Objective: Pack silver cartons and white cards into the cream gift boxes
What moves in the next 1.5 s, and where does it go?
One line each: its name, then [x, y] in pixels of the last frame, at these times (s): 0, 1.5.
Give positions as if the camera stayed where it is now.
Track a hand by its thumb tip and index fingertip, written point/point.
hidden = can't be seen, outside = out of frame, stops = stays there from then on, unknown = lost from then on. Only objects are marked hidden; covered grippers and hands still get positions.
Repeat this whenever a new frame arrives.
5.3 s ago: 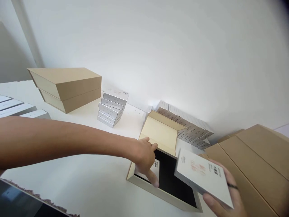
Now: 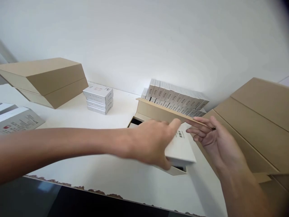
cream gift box with hinged lid: [160, 124] [156, 142]
large white printed carton: [180, 146] [168, 154]
left hand: [170, 170]/[175, 141] [141, 165]/[158, 139]

